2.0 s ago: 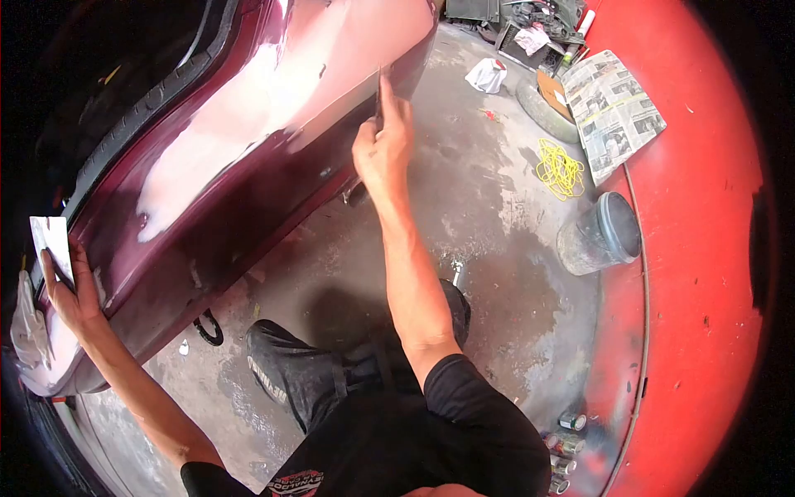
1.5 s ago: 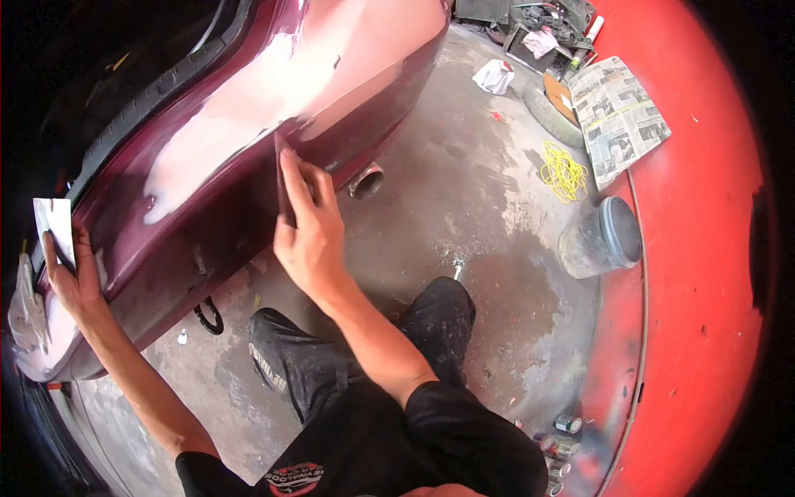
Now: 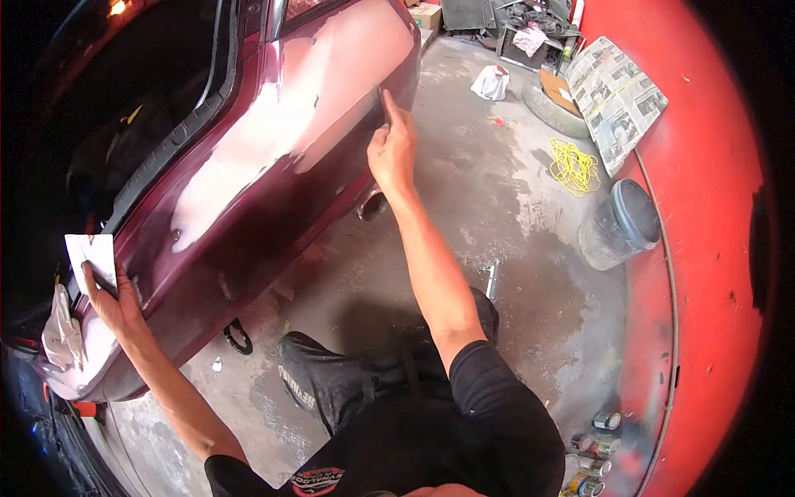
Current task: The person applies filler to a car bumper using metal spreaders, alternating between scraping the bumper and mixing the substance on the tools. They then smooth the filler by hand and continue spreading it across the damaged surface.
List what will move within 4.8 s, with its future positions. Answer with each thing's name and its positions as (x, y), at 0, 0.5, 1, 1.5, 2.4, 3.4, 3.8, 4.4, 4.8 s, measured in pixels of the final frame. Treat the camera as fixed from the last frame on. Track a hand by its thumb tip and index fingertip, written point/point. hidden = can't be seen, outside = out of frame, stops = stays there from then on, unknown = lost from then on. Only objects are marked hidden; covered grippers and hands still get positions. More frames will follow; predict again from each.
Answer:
wide metal spreader: (92, 261) (94, 258) (94, 259) (270, 279) (91, 270) (95, 269) (93, 266) (93, 273) (270, 314)
metal spreader: (383, 106) (331, 154) (284, 207) (326, 283) (371, 115) (373, 124) (374, 118) (270, 219) (364, 261)
left hand: (83, 267)/(86, 256) (86, 264)/(91, 253) (85, 265)/(91, 254) (256, 284)/(251, 271) (85, 275)/(85, 263) (88, 279)/(91, 266) (87, 275)/(89, 263) (90, 283)/(89, 270) (260, 322)/(256, 310)
right hand: (388, 130)/(392, 92) (328, 184)/(336, 132) (306, 238)/(291, 189) (339, 306)/(309, 277) (389, 140)/(383, 100) (385, 157)/(381, 112) (383, 148)/(376, 105) (296, 254)/(275, 203) (378, 283)/(365, 251)

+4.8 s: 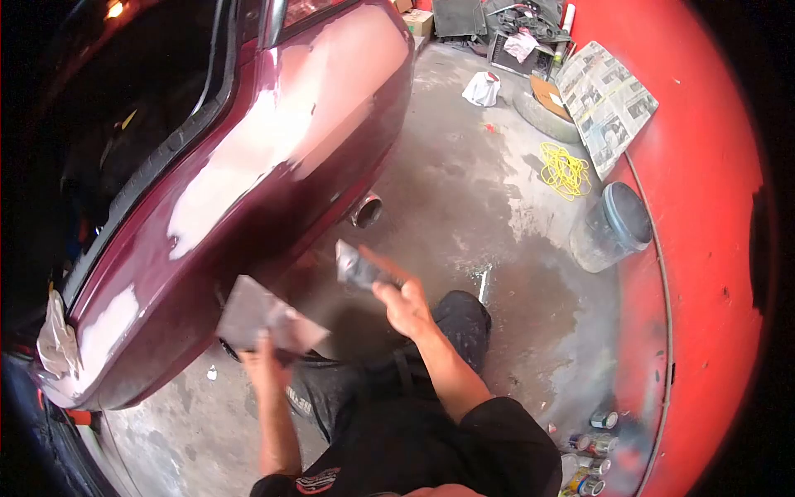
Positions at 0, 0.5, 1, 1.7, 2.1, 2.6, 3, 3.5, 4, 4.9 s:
wide metal spreader: (267, 321) (329, 328) (287, 376) (285, 380) (323, 349) (348, 334) (335, 328) (323, 322) (319, 330) (323, 343)
metal spreader: (360, 267) (354, 278) (298, 333) (295, 337) (354, 311) (370, 312) (372, 317) (368, 318) (394, 304) (406, 310)
left hand: (257, 329)/(252, 317) (324, 325)/(324, 314) (282, 374)/(284, 366) (279, 378)/(280, 371) (323, 351)/(322, 342) (340, 331)/(351, 327) (330, 329)/(345, 341) (309, 321)/(323, 318) (317, 328)/(325, 320) (320, 344)/(333, 335)
right hand: (375, 289)/(362, 257) (381, 280)/(357, 288) (371, 99)/(399, 82) (364, 125)/(386, 97) (381, 315)/(360, 307) (382, 319)/(375, 310) (386, 337)/(359, 322) (388, 335)/(361, 319) (403, 315)/(401, 303) (407, 307)/(400, 296)

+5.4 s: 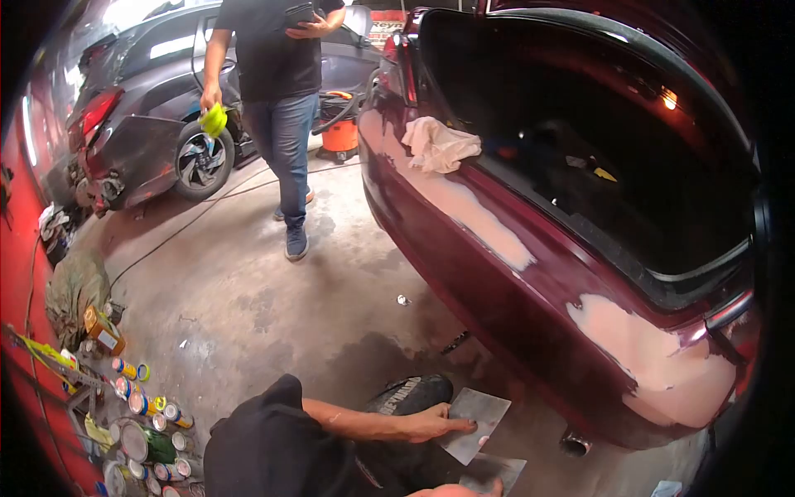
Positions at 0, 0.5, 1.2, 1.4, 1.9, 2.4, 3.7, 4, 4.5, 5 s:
wide metal spreader: (473, 424) (469, 386) (507, 412) (517, 402) (513, 418) (506, 449) (630, 214) (640, 216) (630, 217) (633, 221)
metal spreader: (493, 475) (498, 458) (500, 451) (497, 463) (487, 479) outside outside outside (585, 467) (578, 469)
left hand: (474, 424)/(479, 429) (464, 387)/(466, 386) (503, 414)/(495, 425) (514, 395)/(512, 409) (513, 420)/(518, 419) (507, 450)/(506, 449) (636, 203)/(638, 222) (647, 208)/(650, 228) (634, 210)/(637, 228) (636, 212)/(638, 226)
right hand: (494, 473)/(494, 465) (497, 470)/(505, 462) (473, 470)/(487, 446) (490, 482)/(503, 461) (481, 492)/(493, 477) outside/(565, 496) outside outside (578, 482)/(613, 452) (545, 487)/(582, 465)

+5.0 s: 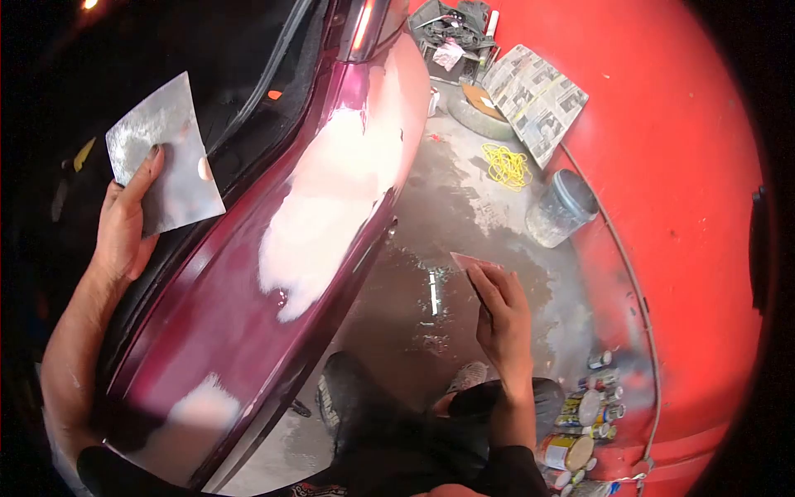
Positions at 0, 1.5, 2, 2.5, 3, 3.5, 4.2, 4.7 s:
wide metal spreader: (164, 157) (204, 173) (190, 168) (191, 167) (170, 142) (180, 151) (185, 158) (188, 159)
metal spreader: (475, 268) (311, 88) hidden hidden hidden hidden hidden hidden
left hand: (154, 149)/(173, 145) (181, 163)/(236, 153) (173, 147)/(219, 142) (170, 143)/(216, 143) (154, 126)/(186, 122) stops
right hand: (487, 298)/(476, 269) (383, 62)/(327, 49) (287, 175)/(236, 138) (269, 195)/(219, 173) (357, 115)/(325, 101) (371, 121)/(329, 117) (384, 92)/(333, 97) (369, 125)/(336, 110)

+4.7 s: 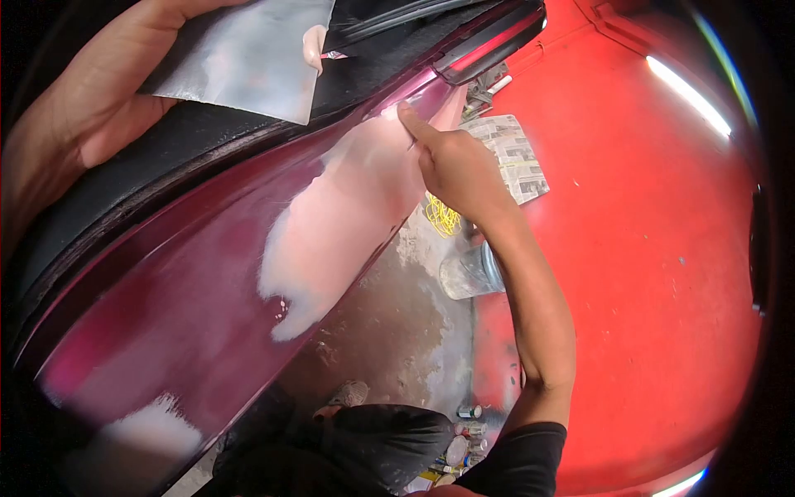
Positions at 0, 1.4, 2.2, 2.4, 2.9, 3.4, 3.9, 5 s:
wide metal spreader: (248, 56) (247, 66) (250, 60) (263, 30) (265, 25) (252, 37) (252, 54) (249, 67)
left hand: outside/(283, 9) outside/(275, 14) outside/(288, 22) outside/(292, 30) outside/(289, 35) outside/(289, 23) outside/(288, 25) outside/(296, 22)
right hand: (429, 149)/(405, 112) (416, 152)/(388, 120) (464, 130)/(423, 97) (458, 129)/(431, 81) (398, 163)/(331, 89) (439, 149)/(410, 112) (420, 158)/(391, 121) (416, 150)/(392, 116)

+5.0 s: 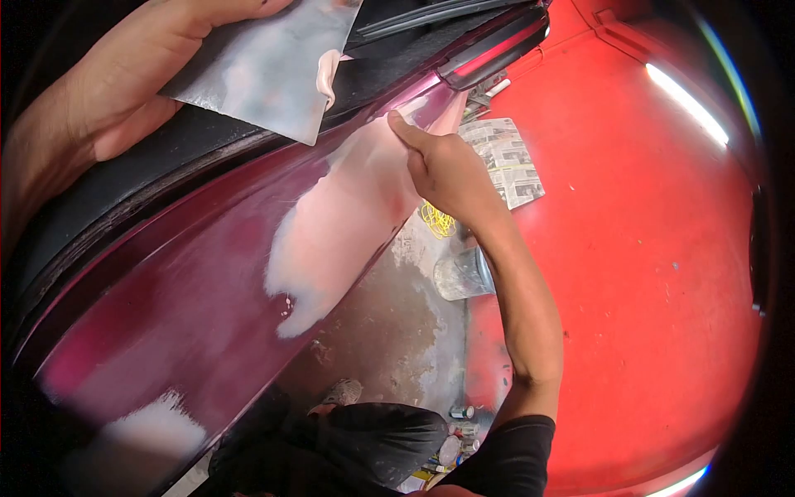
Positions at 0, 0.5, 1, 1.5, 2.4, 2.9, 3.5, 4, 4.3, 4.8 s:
wide metal spreader: (268, 68) (271, 65) (269, 68) (270, 70) (280, 27) (289, 38) (289, 52) (272, 27) (274, 33) (273, 43)
left hand: outside/(313, 26) (305, 1)/(307, 28) outside/(298, 29) outside/(323, 34) outside/(304, 31) (318, 9)/(316, 42) (312, 20)/(309, 50) outside/(302, 31) outside/(301, 34) outside/(306, 38)
right hand: (418, 153)/(396, 120) (435, 151)/(391, 124) (465, 131)/(430, 97) (428, 139)/(409, 107) (505, 112)/(483, 77) (472, 208)/(449, 142) (384, 205)/(352, 114) (432, 175)/(407, 125) (410, 152)/(395, 114) (390, 169)/(381, 126)

